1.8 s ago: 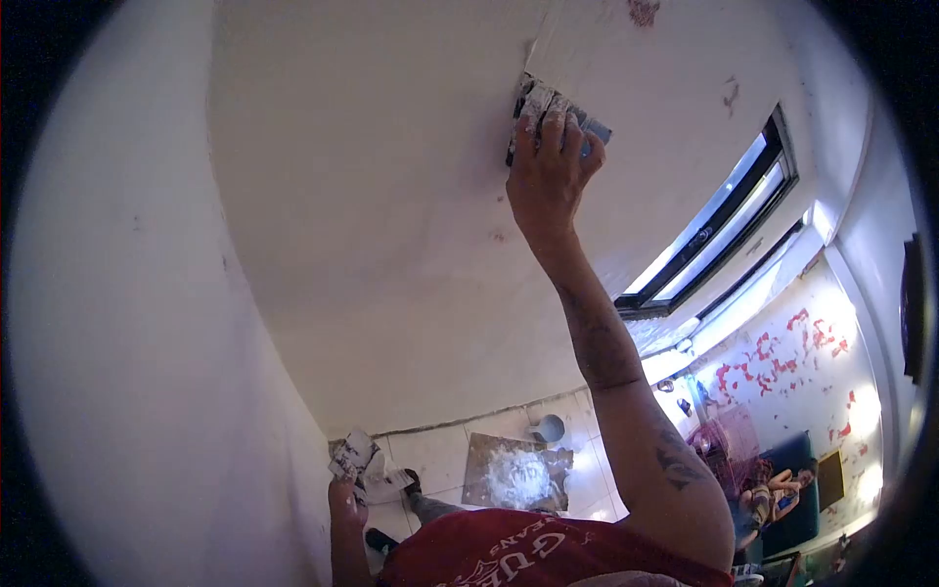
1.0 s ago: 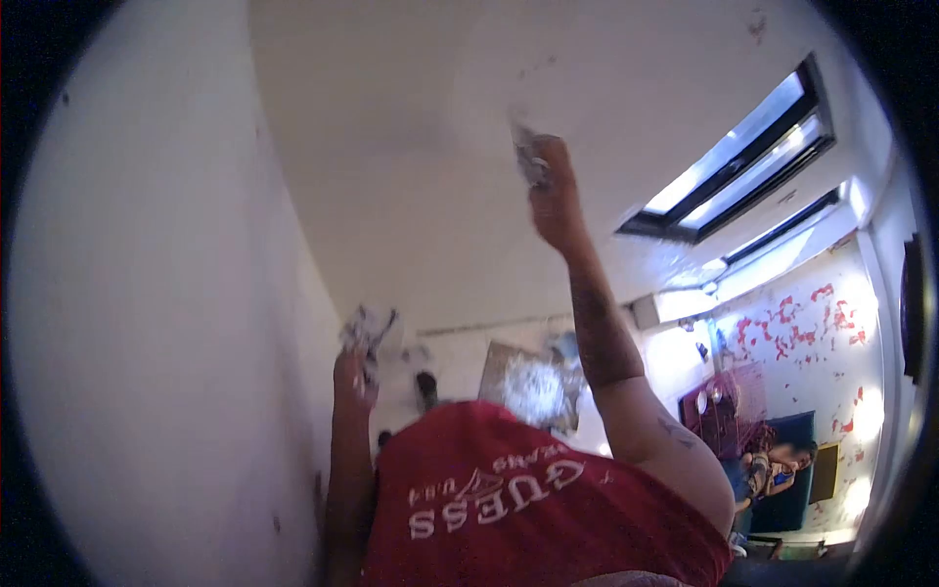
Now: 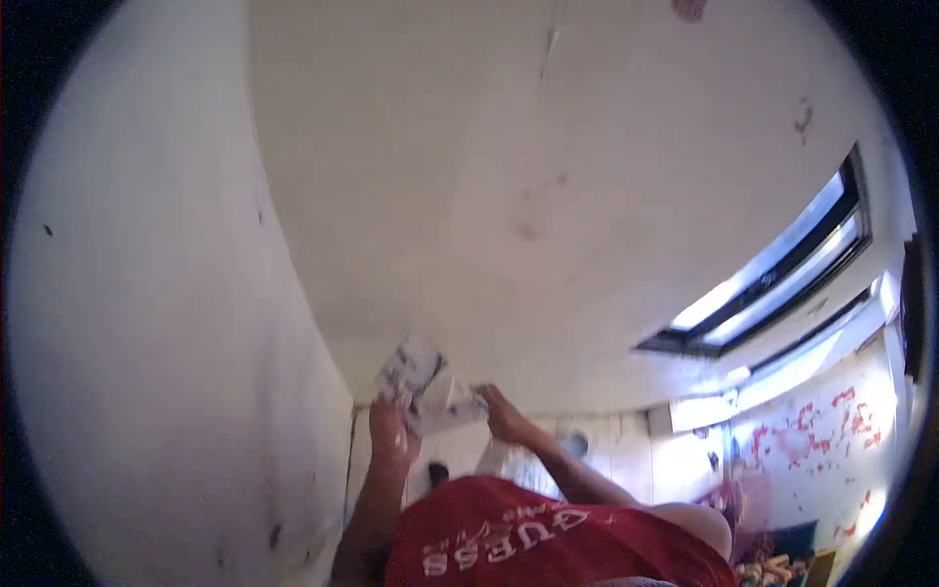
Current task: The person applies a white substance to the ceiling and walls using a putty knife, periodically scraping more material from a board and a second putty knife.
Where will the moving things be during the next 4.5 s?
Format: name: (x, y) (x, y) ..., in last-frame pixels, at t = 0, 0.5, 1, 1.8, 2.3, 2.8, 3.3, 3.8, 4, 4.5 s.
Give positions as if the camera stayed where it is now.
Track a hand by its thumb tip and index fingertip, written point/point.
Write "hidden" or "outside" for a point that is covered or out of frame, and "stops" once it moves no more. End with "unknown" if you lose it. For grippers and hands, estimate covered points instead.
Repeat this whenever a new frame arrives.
dark blue steel putty blade: (469, 402) (707, 68) (639, 41) (673, 62) (628, 113) (640, 71) (593, 106) (474, 391) (452, 443) (466, 432)
pair of plaster-covered putty knives: (423, 382) (398, 431) (374, 416) (376, 433) (377, 430) (379, 434) (375, 435) (363, 446) (385, 438) (412, 417)
left hand: (411, 406)/(404, 387) (378, 433)/(382, 419) (361, 421)/(364, 413) (364, 435)/(368, 423) (371, 450)/(370, 437) (376, 451)/(374, 435) (366, 451)/(364, 437) (368, 482)/(357, 454) (378, 457)/(374, 437) (406, 433)/(403, 416)
right hand: (494, 413)/(469, 385) (720, 120)/(720, 53) (622, 62)/(613, 23) (674, 94)/(673, 46) (595, 120)/(596, 89) (648, 104)/(643, 49) (555, 114)/(554, 80) (486, 414)/(487, 375) (453, 469)/(455, 426) (479, 449)/(463, 425)

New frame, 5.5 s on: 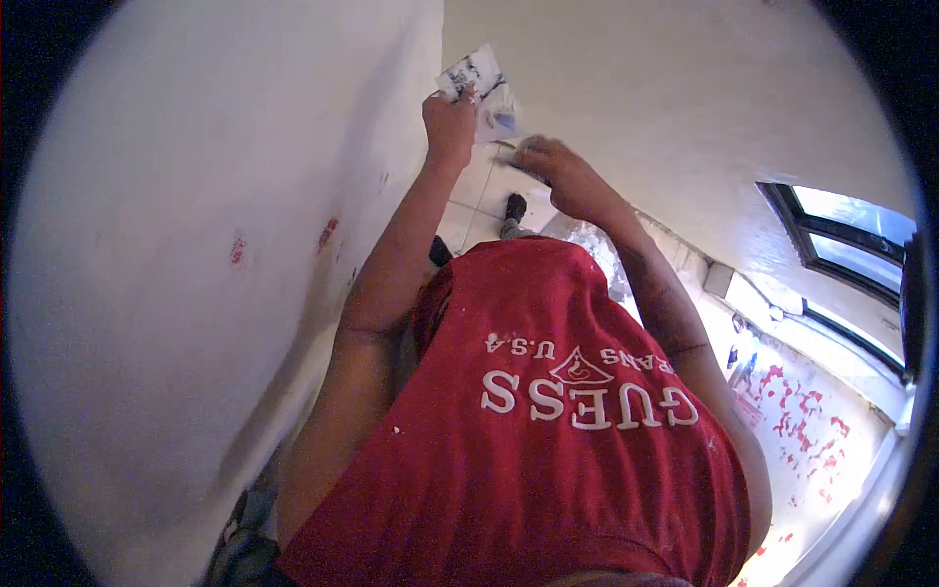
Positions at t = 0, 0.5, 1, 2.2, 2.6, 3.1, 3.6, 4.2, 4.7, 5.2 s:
dark blue steel putty blade: (518, 157) (776, 85) (785, 16) hidden hidden hidden hidden (644, 49) (533, 125) (715, 49)
pair of plaster-covered putty knives: (481, 92) (465, 152) (443, 155) (461, 158) (468, 156) (466, 158) (467, 142) (454, 135) (466, 100) (488, 102)
left hand: (476, 89)/(474, 92) (446, 160)/(445, 148) (435, 167)/(431, 163) (463, 179)/(456, 161) (455, 169)/(456, 161) (458, 179)/(457, 163) (459, 157)/(457, 147) (444, 163)/(446, 124) (461, 130)/(458, 111) (485, 118)/(488, 91)
right hand: (556, 182)/(511, 162) (781, 99)/(803, 74) unknown

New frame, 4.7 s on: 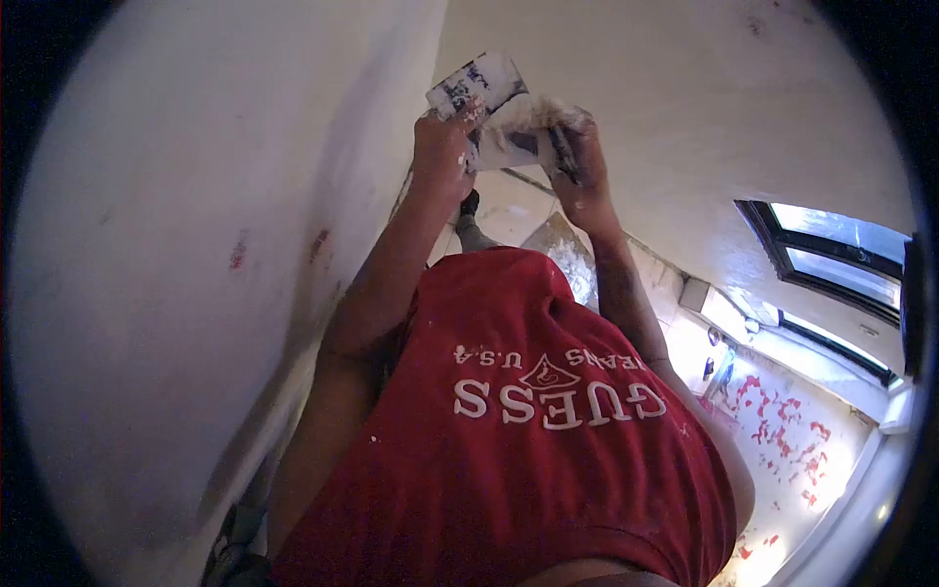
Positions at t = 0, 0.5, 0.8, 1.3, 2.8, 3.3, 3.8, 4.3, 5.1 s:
dark blue steel putty blade: (559, 138) (732, 81) hidden hidden hidden (611, 74) (527, 133) (522, 141) (689, 102)
pair of plaster-covered putty knives: (487, 107) (513, 111) (552, 155) (511, 141) (487, 158) (469, 124) (474, 109) (469, 116) (457, 151)
left hand: (479, 137)/(477, 118) (511, 127)/(513, 100) (537, 157)/(542, 144) (500, 162)/(507, 146) (470, 168)/(475, 155) (455, 160)/(463, 124) (462, 142)/(467, 109) (469, 118)/(465, 110) (444, 151)/(447, 151)
right hand: (558, 172)/(558, 112) (737, 125)/(734, 62) unknown

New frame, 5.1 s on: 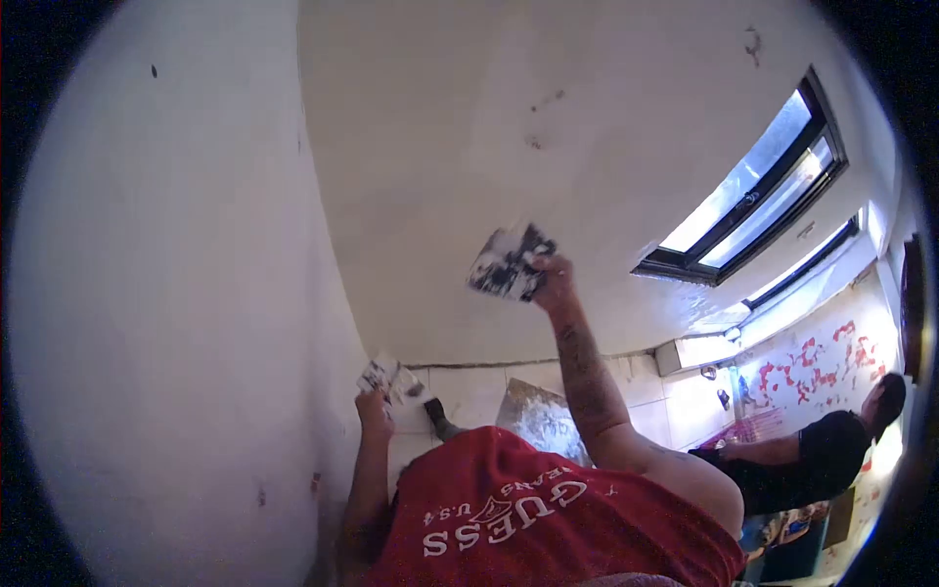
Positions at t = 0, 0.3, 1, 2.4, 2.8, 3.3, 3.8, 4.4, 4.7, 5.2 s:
dark blue steel putty blade: (512, 263) (592, 135) (499, 121) (510, 87) (551, 97) (465, 120) (464, 97) (493, 108) (398, 176) (441, 329)
pair of plaster-covered putty knives: (390, 382) (387, 388) (367, 379) (372, 383) (379, 389) (379, 387) (378, 389) (384, 391) (381, 386) (376, 340)
left hand: (382, 385)/(383, 385) (380, 392)/(381, 387) (362, 398)/(365, 388) (368, 394)/(366, 387) (373, 394)/(371, 384) (370, 391)/(368, 383) (373, 393)/(375, 386) (374, 392)/(374, 386) (378, 393)/(375, 380) (368, 343)/(367, 339)
right hand: (535, 256)/(519, 236) (591, 155)/(601, 120) (474, 123)/(484, 95) (495, 95)/(512, 72) (528, 106)/(551, 80) (455, 132)/(466, 102) (442, 95)/(456, 69) (474, 109)/(488, 86) (409, 200)/(405, 165) (451, 355)/(441, 307)

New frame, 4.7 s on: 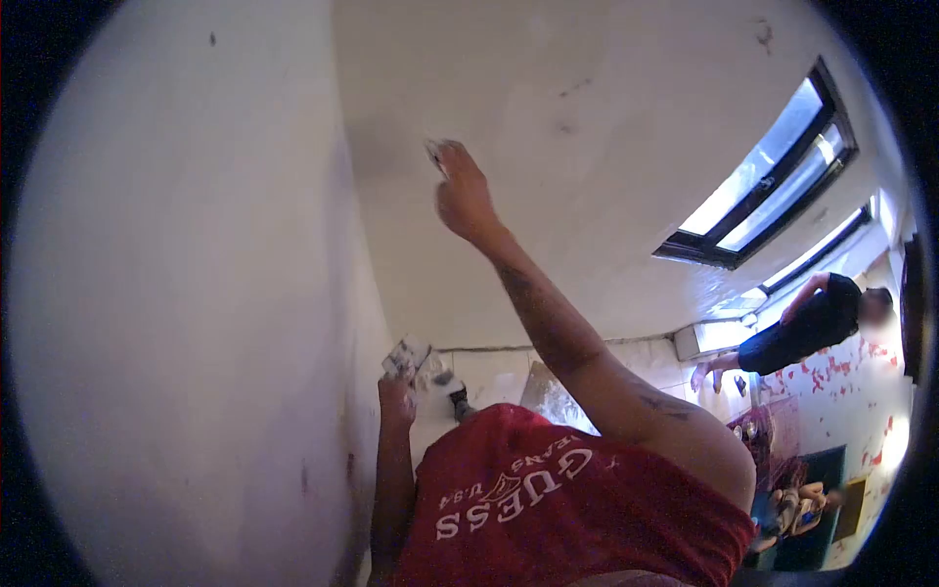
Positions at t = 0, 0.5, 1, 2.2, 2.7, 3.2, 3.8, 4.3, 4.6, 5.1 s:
dark blue steel putty blade: (437, 157) (481, 306) (500, 305) (595, 121) (491, 131) (489, 118) (512, 105) (565, 97) (473, 155) (537, 91)
pair of plaster-covered putty knives: (417, 367) (417, 318) (418, 297) (402, 363) stops
left hand: (414, 373)/(410, 361) (410, 322)/(408, 318) (418, 302)/(414, 299) (399, 385)/(399, 374) (401, 381)/(398, 367) (394, 379)/(392, 365) (394, 377)/(392, 366) stops
right hand: (448, 180)/(445, 147) (492, 332)/(481, 284) (520, 325)/(496, 301) (590, 146)/(604, 121) (484, 147)/(496, 123) (475, 134)/(486, 108) (496, 125)/(510, 98) (550, 118)/(566, 94) (460, 173)/(463, 144) (519, 109)/(535, 85)

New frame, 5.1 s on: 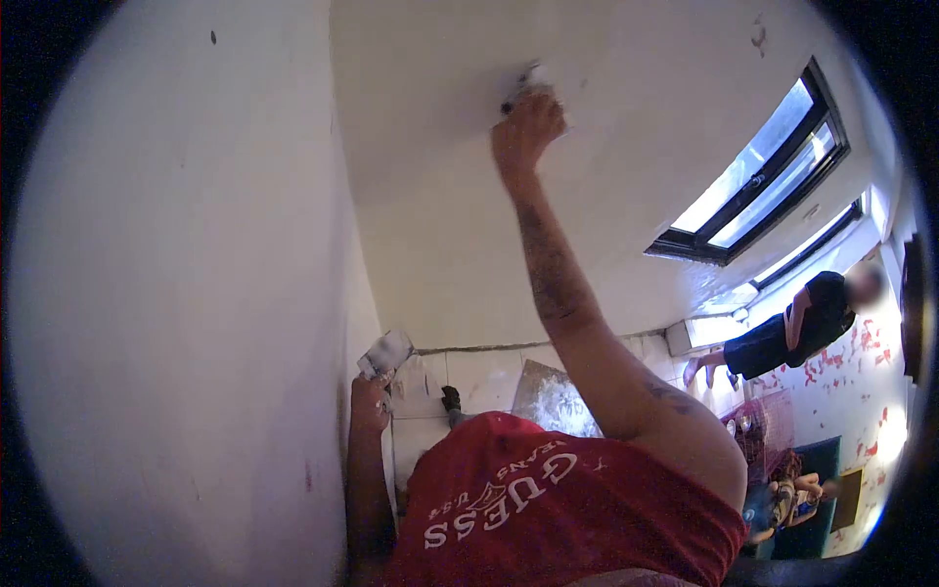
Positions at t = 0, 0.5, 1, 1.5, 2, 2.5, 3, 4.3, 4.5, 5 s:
dark blue steel putty blade: (531, 94) (475, 296) (490, 338) (466, 361) (560, 209) (517, 137) (553, 119) (478, 323) (458, 351) (504, 325)
pair of plaster-covered putty knives: (396, 365) (398, 336) (428, 334) (415, 331) (397, 371) (391, 365) (390, 369) (425, 336) (422, 336) (394, 356)
left hand: (390, 373)/(390, 367) (408, 350)/(396, 332) (423, 338)/(425, 330) (413, 335)/(410, 331) (394, 390)/(394, 377) (395, 391)/(389, 374) (389, 378)/(386, 368) (423, 339)/(420, 334) (421, 334)/(419, 332) (392, 364)/(386, 354)
right hand: (513, 112)/(529, 88) (482, 312)/(480, 279) (512, 348)/(484, 335) (486, 376)/(455, 363) (565, 221)/(568, 203) (505, 152)/(520, 131) (542, 133)/(560, 113) (498, 337)/(472, 318) (487, 356)/(457, 346) (513, 328)/(500, 308)

